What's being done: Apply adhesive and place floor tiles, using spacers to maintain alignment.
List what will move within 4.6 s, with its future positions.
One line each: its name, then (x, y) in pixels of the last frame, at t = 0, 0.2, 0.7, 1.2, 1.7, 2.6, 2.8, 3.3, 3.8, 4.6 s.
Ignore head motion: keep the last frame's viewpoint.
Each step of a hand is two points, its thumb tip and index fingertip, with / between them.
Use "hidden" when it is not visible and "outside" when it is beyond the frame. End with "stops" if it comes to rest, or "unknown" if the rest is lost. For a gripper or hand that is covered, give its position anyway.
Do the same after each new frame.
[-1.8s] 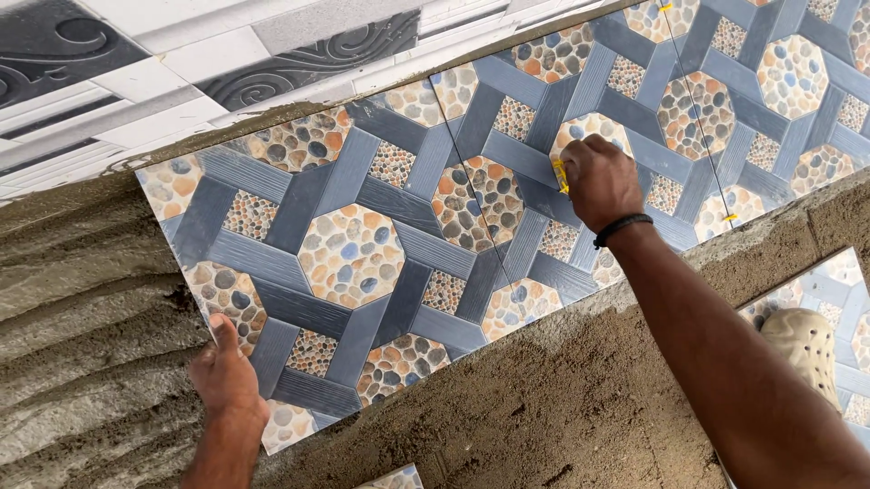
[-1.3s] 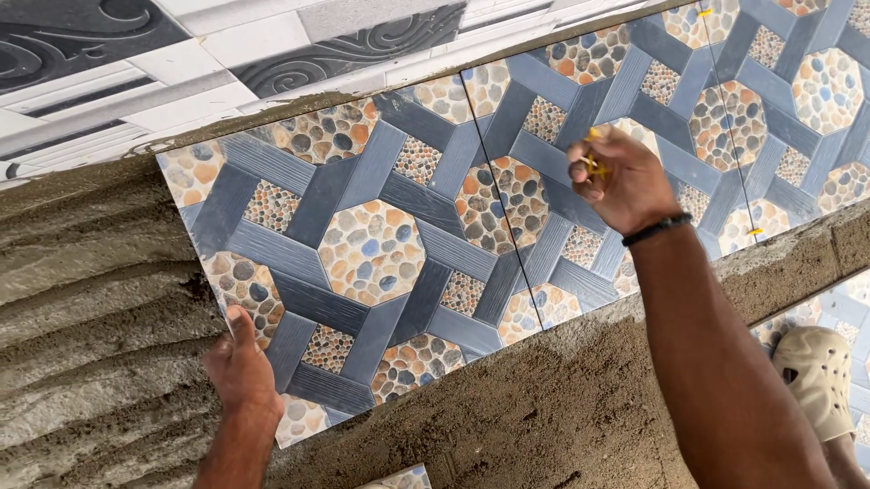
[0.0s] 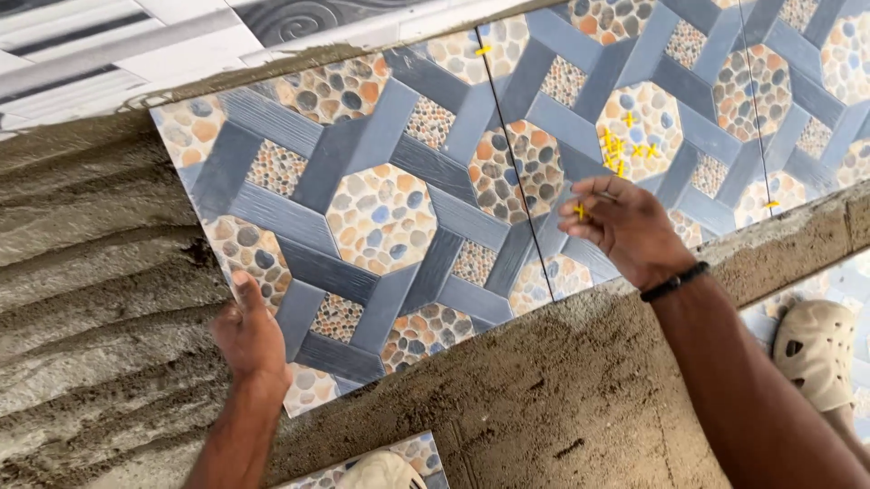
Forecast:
blue pebble-pattern floor tile: (381, 219) (390, 217) (392, 221) (394, 220) (393, 220) (396, 227) (393, 231) (362, 253) (358, 248) (366, 240)
yellow cross spacer: (580, 209) (592, 260) (599, 292) (573, 299) (561, 291) (581, 327) stops
left hand: (241, 273)/(256, 323) (251, 271)/(259, 320) (250, 269)/(259, 320) (250, 267)/(259, 319) (247, 268)/(254, 320) (291, 278)/(265, 327) (309, 263)/(277, 287) (302, 283)/(221, 246) (301, 280)/(218, 246) (288, 279)/(209, 240)
right hand: (586, 192)/(572, 192) (595, 245)/(584, 241) (595, 280)/(585, 271) (574, 290)/(572, 292) (560, 289)/(561, 294) (455, 261)/(433, 251) (421, 266)/(407, 245) (337, 219)/(330, 156) (326, 218)/(326, 154) (491, 227)/(496, 173)

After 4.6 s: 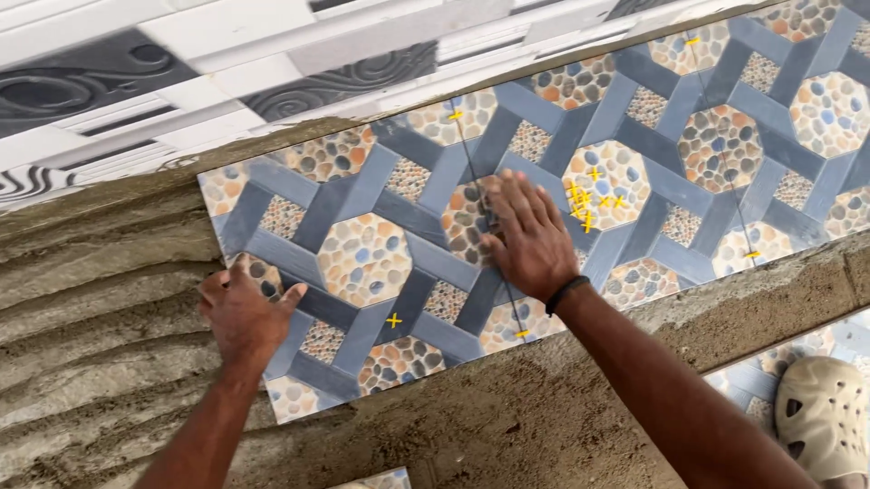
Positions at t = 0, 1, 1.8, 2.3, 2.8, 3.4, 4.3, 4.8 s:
blue pebble-pattern floor tile: (364, 259) (353, 188) stops
left hand: (304, 294)/(241, 262) (738, 391)/(684, 365) unknown
right hand: (477, 246)/(480, 199) outside outside outside outside outside outside outside

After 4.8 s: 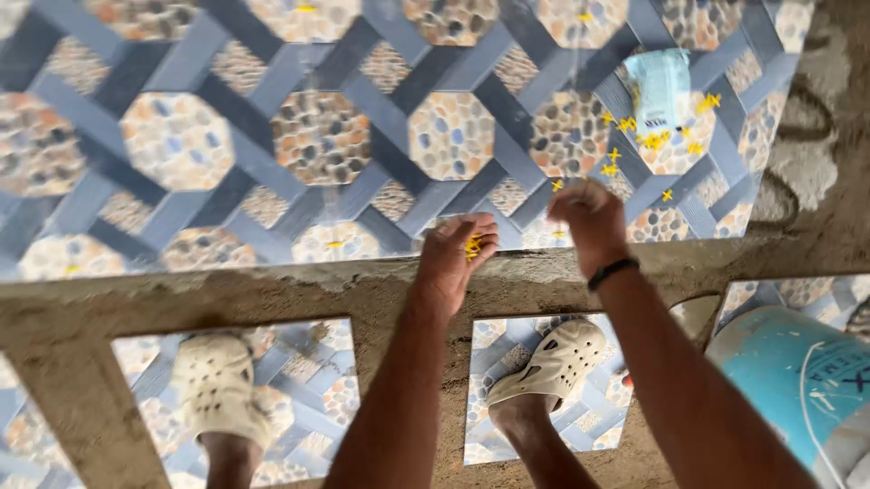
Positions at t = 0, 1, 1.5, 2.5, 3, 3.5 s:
handful of yellow spacers: (472, 247) outside outside outside outside outside
left hand: (481, 217)/(492, 225) outside/(1, 430) outside outside outside outside
right hand: (557, 206)/(559, 202) (75, 393)/(40, 419) outside outside outside outside

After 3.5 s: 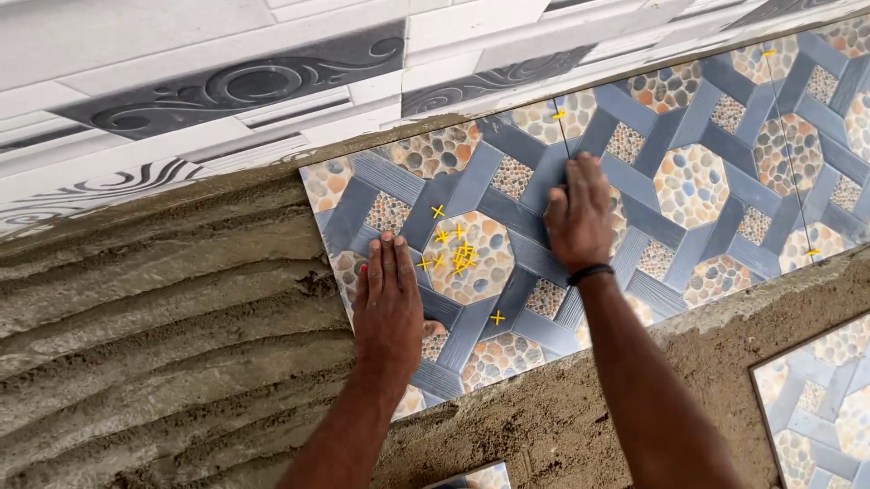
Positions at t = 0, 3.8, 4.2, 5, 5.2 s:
blue pebble-pattern floor tile: hidden (523, 390) (263, 403) (263, 351) (253, 351)
left hand: (440, 331)/(394, 243) (355, 469)/(388, 437) (102, 485)/(160, 480) (63, 429)/(117, 449) (59, 439)/(103, 455)
right hand: (556, 189)/(574, 162) (746, 290)/(707, 307) (446, 390)/(439, 361) (491, 245)/(491, 241) (497, 233)/(493, 236)

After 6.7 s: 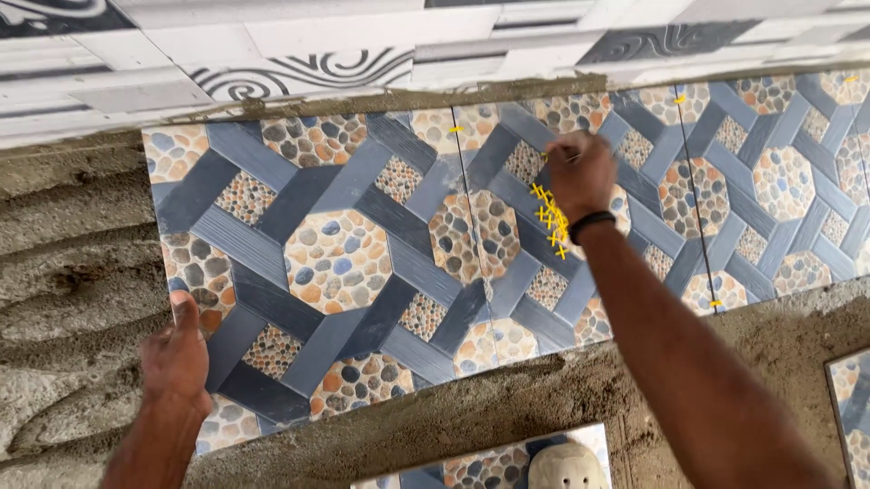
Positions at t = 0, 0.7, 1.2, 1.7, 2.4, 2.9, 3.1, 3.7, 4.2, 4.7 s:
blue pebble-pattern floor tile: (337, 261) (336, 244) (339, 241) (346, 245) (353, 239) (352, 243) (352, 243) (360, 244) (353, 241) (309, 252)
yellow cross spacer: (548, 155) (512, 281) (504, 336) (505, 339) (515, 346) stops
left hand: (184, 294)/(197, 327) (191, 284)/(197, 315) (195, 282)/(198, 312) (202, 284)/(199, 314) (233, 281)/(190, 318) (232, 283)/(195, 328) (233, 284)/(197, 334) (240, 282)/(204, 325) (233, 271)/(198, 306) (225, 205)/(228, 212)
right hand: (544, 146)/(547, 145) (523, 281)/(522, 283) (512, 336)/(513, 343) (508, 344)/(515, 342) (502, 360)/(521, 344) (507, 359)/(524, 348) (507, 357)/(523, 350) (508, 362)/(531, 329) (516, 360)/(530, 331) (502, 375)/(518, 348)

